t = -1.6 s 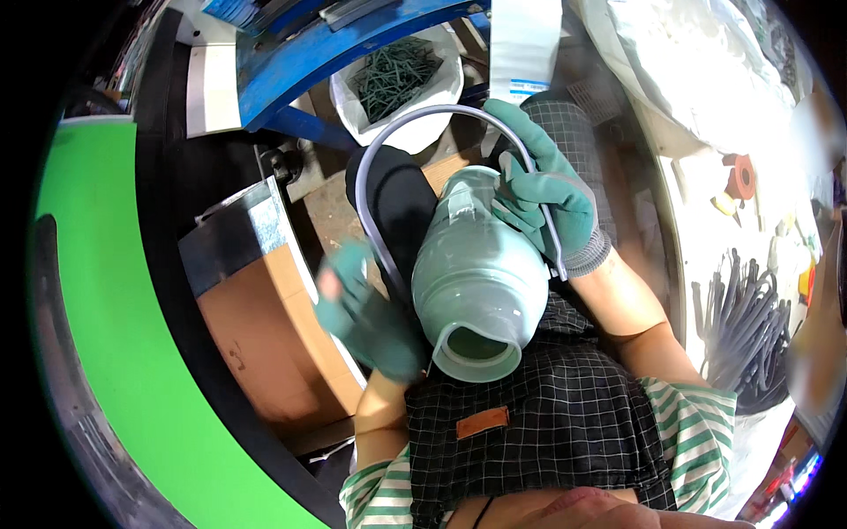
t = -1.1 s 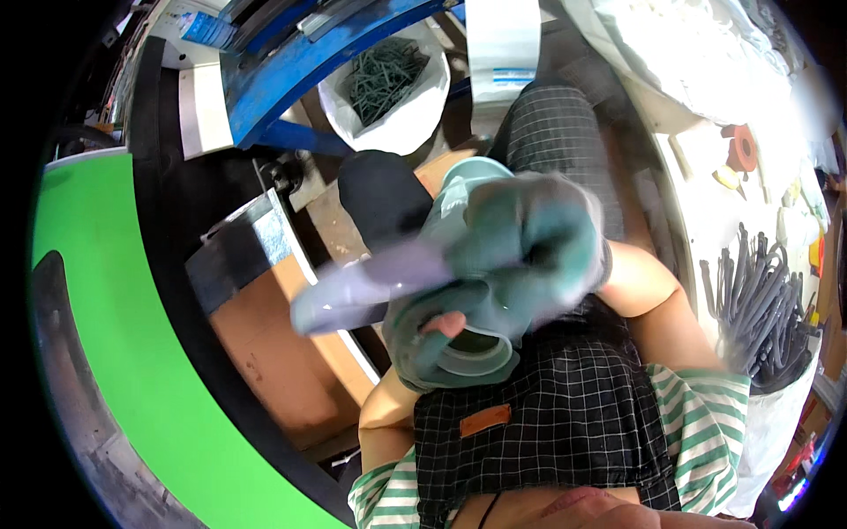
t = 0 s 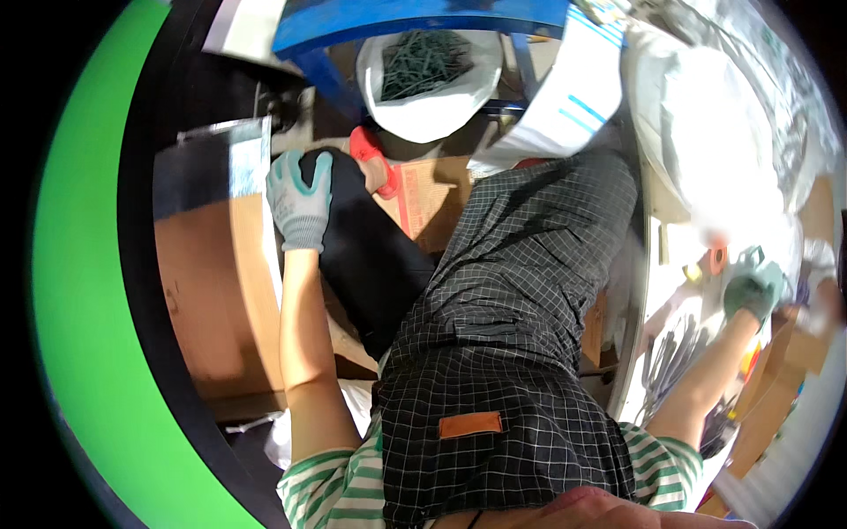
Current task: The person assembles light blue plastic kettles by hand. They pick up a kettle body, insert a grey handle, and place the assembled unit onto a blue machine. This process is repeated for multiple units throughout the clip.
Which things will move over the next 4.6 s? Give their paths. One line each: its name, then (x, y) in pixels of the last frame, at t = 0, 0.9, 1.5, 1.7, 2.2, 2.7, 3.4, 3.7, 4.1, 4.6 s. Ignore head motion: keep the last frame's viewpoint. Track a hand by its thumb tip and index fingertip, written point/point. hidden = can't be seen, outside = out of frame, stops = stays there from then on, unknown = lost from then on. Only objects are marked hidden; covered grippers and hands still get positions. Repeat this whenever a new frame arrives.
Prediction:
light blue plastic kettle body: (757, 268) (725, 311) hidden hidden hidden hidden hidden hidden hidden hidden
light blue plastic kettle body: hidden (173, 312) (173, 312) (173, 305) (174, 294) (215, 302) (223, 353) (235, 295) (772, 212) (780, 351)
left hand: (330, 160)/(301, 154) (371, 118)/(349, 117) (247, 251)/(225, 264) (215, 298)/(207, 323) (199, 277)/(194, 294) (289, 302)/(289, 313) (262, 328)/(243, 335) (220, 300)/(228, 298) (389, 193)/(390, 145) (518, 246)/(535, 207)
right hand: (745, 274)/(757, 270) (591, 217)/(601, 189) (592, 207)/(601, 185) (594, 211)/(603, 187) (612, 221)/(618, 192) (605, 210)/(614, 181) (571, 203)/(586, 172) (469, 217)/(478, 176) (536, 194)/(448, 182) (520, 274)/(562, 200)

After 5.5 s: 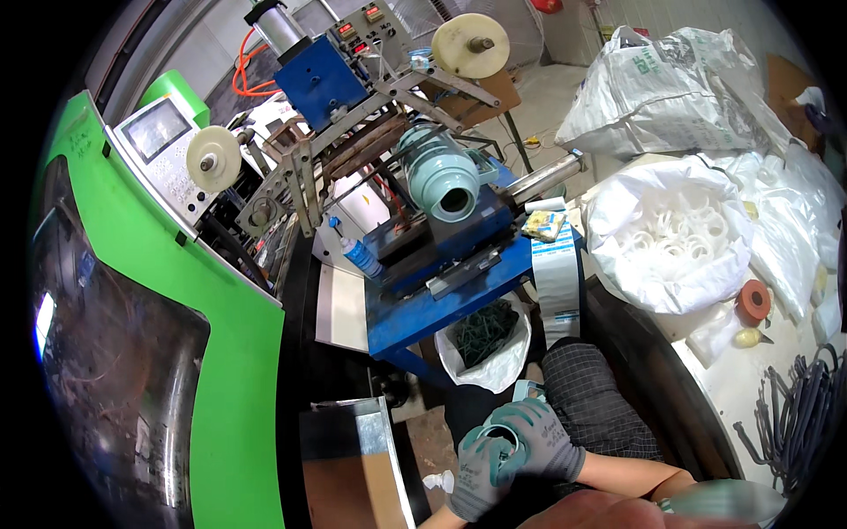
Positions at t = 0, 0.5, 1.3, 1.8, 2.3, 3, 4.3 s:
light blue plastic kettle body: (510, 430) (512, 437) (494, 439) (496, 421) (468, 359) (494, 389) (518, 423)
left hand: (511, 463)/(515, 452) (522, 484)/(525, 470) (514, 474)/(522, 459) (521, 473)/(526, 456) (507, 404)/(444, 372) (520, 424)/(480, 386) (530, 448)/(517, 430)
right hand: (499, 455)/(497, 420) (514, 470)/(503, 431) (498, 468)/(495, 426) (503, 458)/(495, 421) (479, 388)/(472, 350) (495, 431)/(488, 359) (530, 436)/(525, 419)

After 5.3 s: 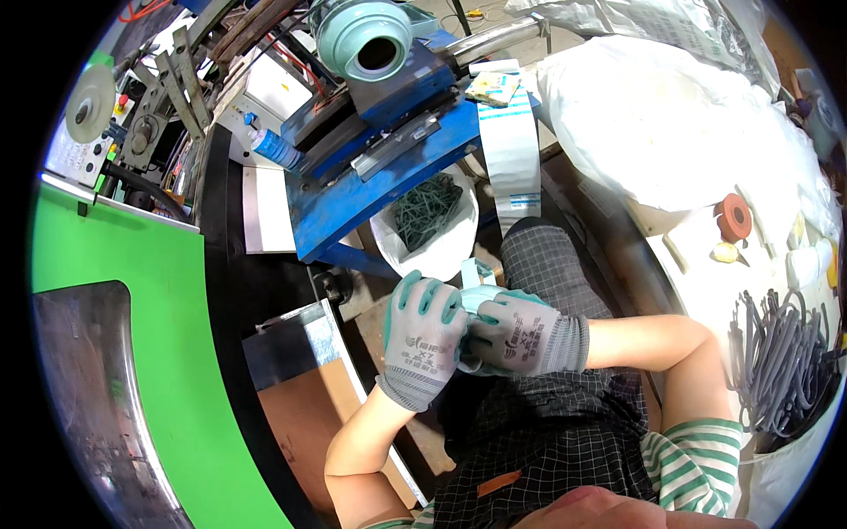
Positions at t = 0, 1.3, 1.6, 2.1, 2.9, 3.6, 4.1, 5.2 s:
light blue plastic kettle body: (482, 317) (485, 333) (485, 333) (485, 333) (490, 316) (484, 329) (501, 312) (450, 355)
light blue plastic kettle body: (363, 36) (363, 36) (363, 36) (363, 36) hidden hidden hidden (414, 65)
small blue and white sticker: hidden hidden (527, 209) (432, 277) (428, 315) (433, 325) (488, 240) hidden
left hand: (452, 331)/(460, 309) (495, 241)/(493, 222) (512, 215)/(507, 205) (429, 281)/(427, 283) (413, 322)/(422, 321) (424, 332)/(423, 329) (435, 321)/(405, 295) (467, 377)/(436, 383)
right hand: (480, 359)/(472, 344) (545, 214)/(541, 199) (547, 212)/(541, 200) (593, 243)/(584, 228) (578, 407)/(598, 313) (567, 408)/(594, 321) (616, 360)/(599, 319) (457, 96)/(485, 52)

